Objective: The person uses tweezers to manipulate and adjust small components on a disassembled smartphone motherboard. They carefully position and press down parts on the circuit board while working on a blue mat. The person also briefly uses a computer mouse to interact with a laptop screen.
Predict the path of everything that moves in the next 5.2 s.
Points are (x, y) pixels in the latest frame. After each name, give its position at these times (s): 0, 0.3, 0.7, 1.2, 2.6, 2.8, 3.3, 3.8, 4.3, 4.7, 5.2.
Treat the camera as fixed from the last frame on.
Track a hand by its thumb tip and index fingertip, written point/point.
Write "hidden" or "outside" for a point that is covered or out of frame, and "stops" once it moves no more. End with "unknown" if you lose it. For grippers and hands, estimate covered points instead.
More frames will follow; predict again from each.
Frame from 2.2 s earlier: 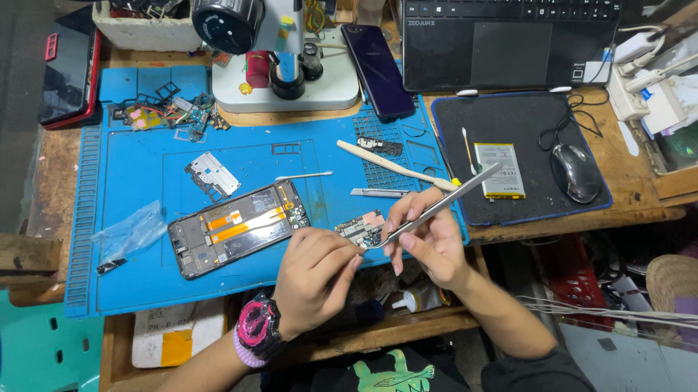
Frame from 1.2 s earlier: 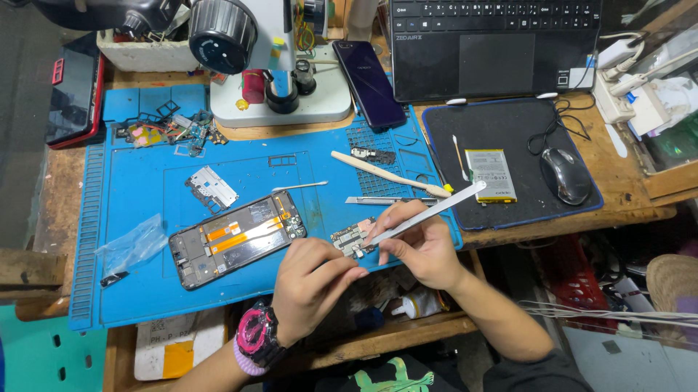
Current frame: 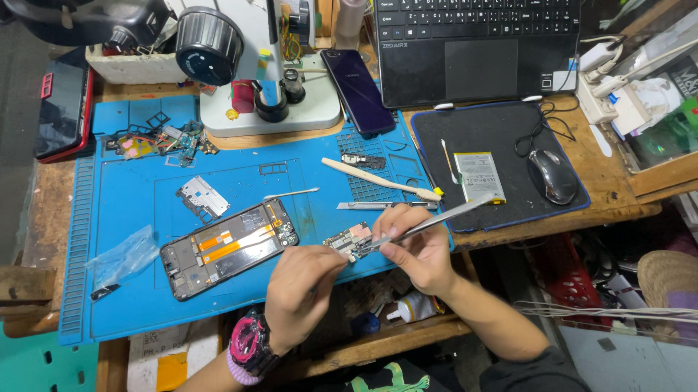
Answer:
long metal tweezers: (429, 223) (416, 219) (405, 214) (400, 216) (421, 220) (411, 233) (406, 237) (404, 235) (406, 233) (405, 235) (460, 216)
left hand: (335, 271)/(342, 259) (342, 267)/(334, 244) (346, 272)/(339, 249) (348, 278)/(346, 254) (339, 264)/(331, 246) (334, 260)/(327, 241) (342, 267)/(321, 238) (342, 266)/(323, 241) (341, 267)/(322, 240) (343, 268)/(323, 242) (340, 270)/(326, 249)
right hand: (382, 251)/(393, 237) (374, 253)/(383, 239) (371, 255)/(374, 242) (369, 263)/(371, 252) (374, 236)/(383, 228) (366, 239)/(375, 234) (360, 245)/(368, 238) (361, 242)/(369, 237) (361, 240)/(370, 236) (362, 241)/(369, 235) (420, 212)/(431, 204)

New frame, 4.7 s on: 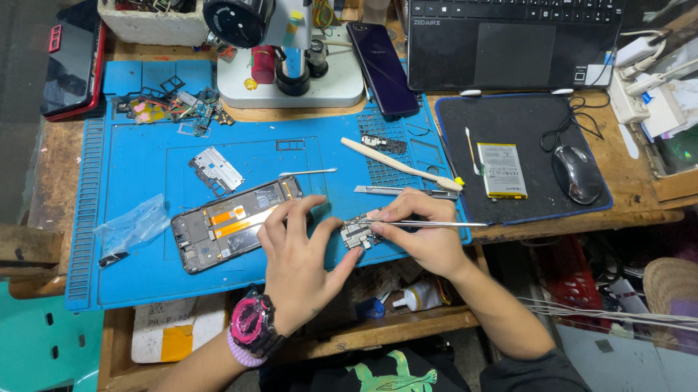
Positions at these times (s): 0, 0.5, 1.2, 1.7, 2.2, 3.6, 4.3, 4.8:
long metal tweezers: (423, 223) (484, 208) (467, 255) (427, 283) (402, 301) (407, 325) (433, 268) (412, 235)
smartphone motherboard with copper shield: (362, 231) (367, 233) (367, 226) (367, 224) (367, 223) (366, 222) (374, 219) (374, 219)
black wired computer mouse: (577, 173) (577, 173) (577, 173) (577, 173) (577, 173) (577, 173) (577, 173) (570, 153)
left hand: (356, 253)/(338, 224) (353, 254)/(341, 232) (356, 269)/(365, 248) (364, 263)/(366, 243) (363, 263)/(363, 245) (361, 265)/(370, 245) (361, 257)/(362, 247) (360, 246)/(358, 237)
right hand: (377, 226)/(385, 221) (442, 201)/(454, 194) (436, 243)/(441, 234) (399, 260)/(406, 258) (384, 270)/(388, 267) (384, 297)/(390, 298) (439, 299)/(449, 267) (553, 149)/(572, 130)

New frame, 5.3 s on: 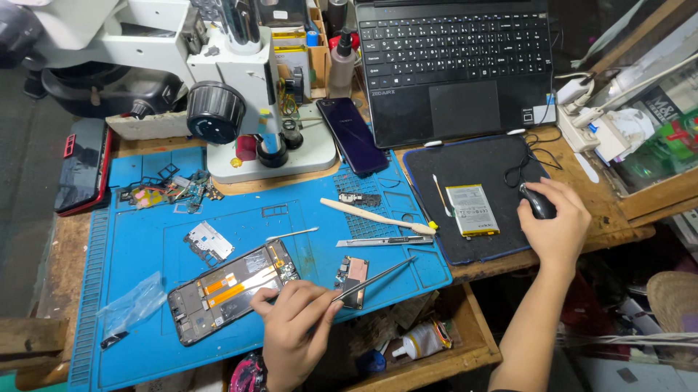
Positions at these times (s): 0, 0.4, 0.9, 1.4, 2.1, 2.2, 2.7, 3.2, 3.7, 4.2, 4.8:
long metal tweezers: (373, 279) (375, 278) (371, 276) (379, 274) (385, 276) stops
black wired computer mouse: (538, 200) (537, 203) (535, 208) (534, 212) (533, 212) (534, 211) (532, 213) (535, 209) stops
right hand: (527, 200)/(532, 187) (526, 203)/(529, 190) (522, 209)/(526, 195) (522, 212)/(525, 199) (521, 212)/(524, 199) (521, 212)/(524, 200) (520, 213)/(525, 200) (523, 208)/(529, 190) stops

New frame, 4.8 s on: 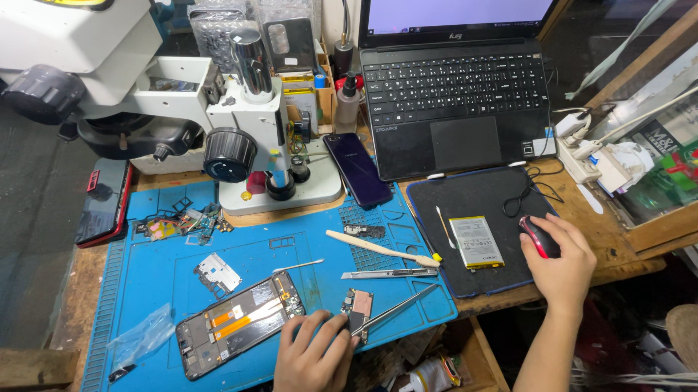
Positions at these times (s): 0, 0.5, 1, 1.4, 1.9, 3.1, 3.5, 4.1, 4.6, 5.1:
long metal tweezers: (394, 309) (393, 309) (393, 309) (391, 312) (389, 314) (403, 354) (406, 347) (419, 347) (427, 356) (420, 366)
left hand: (357, 341)/(345, 336) (355, 339)/(343, 340) (354, 339)/(343, 340) (353, 338)/(344, 340) (347, 339)/(341, 342) (353, 362)/(344, 353) (337, 345)/(341, 330) (332, 372)/(315, 366) (326, 354)/(344, 387) (339, 364)/outside
right hand: (525, 236)/(537, 218) (526, 238)/(534, 220) (528, 239)/(536, 225) (527, 240)/(535, 223) (527, 241)/(535, 224) (392, 356)/(389, 335) (394, 345)/(393, 334) (406, 350)/(409, 342) (414, 356)/(422, 349) (408, 370)/(417, 360)

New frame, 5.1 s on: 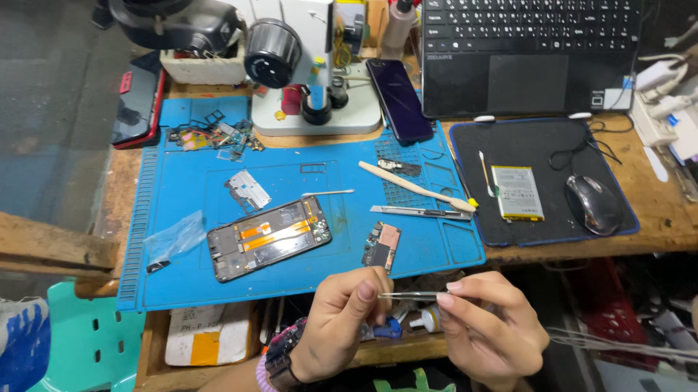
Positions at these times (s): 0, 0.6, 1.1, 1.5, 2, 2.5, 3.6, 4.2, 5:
long metal tweezers: (449, 298) (456, 301) (455, 294) (481, 291) (478, 286) (468, 296) (453, 295) (443, 280) (436, 248)
left hand: (368, 284)/(373, 318) (378, 283)/(377, 319) (385, 290)/(412, 309) (379, 303)/(391, 300) (367, 294)/(377, 298) (392, 308)/(376, 294) (389, 281)/(379, 271) (382, 271)/(376, 260) (389, 287)/(383, 258)
right hand: (435, 301)/(448, 292) (438, 302)/(450, 294) (446, 297)/(453, 288) (470, 292)/(479, 285) (465, 286)/(475, 277) (456, 298)/(465, 289) (447, 296)/(442, 284) (432, 278)/(429, 265) (427, 253)/(416, 237)

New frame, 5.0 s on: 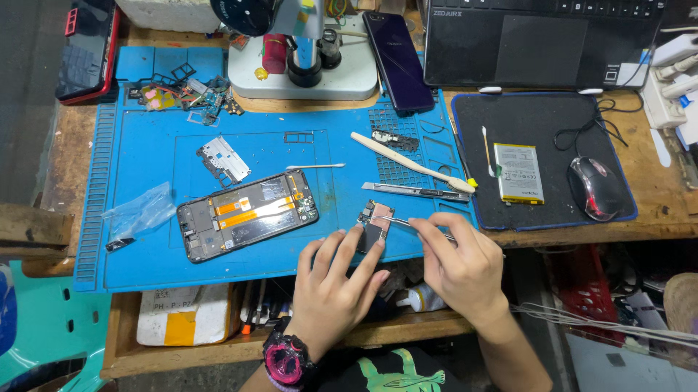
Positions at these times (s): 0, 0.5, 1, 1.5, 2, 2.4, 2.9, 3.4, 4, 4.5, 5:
long metal tweezers: (436, 232) (440, 221) (438, 220) (464, 197) (457, 191) (450, 189) (444, 190) (440, 188) (435, 187) (444, 180) (431, 186)
left hand: (383, 272)/(379, 241) (376, 270)/(379, 243) (378, 267)/(379, 242) (387, 257)/(357, 215) (377, 249)/(368, 203) (376, 252)/(373, 207) (377, 251)/(370, 205) stops
right hand: (425, 236)/(416, 219) (436, 232)/(413, 210) (434, 229)/(409, 210) (459, 203)/(447, 194) (461, 193)/(449, 193) (457, 193)/(442, 191) (452, 196)/(432, 195) (452, 193)/(431, 193) (437, 198)/(418, 199) (454, 185)/(435, 187) (442, 193)/(421, 193)

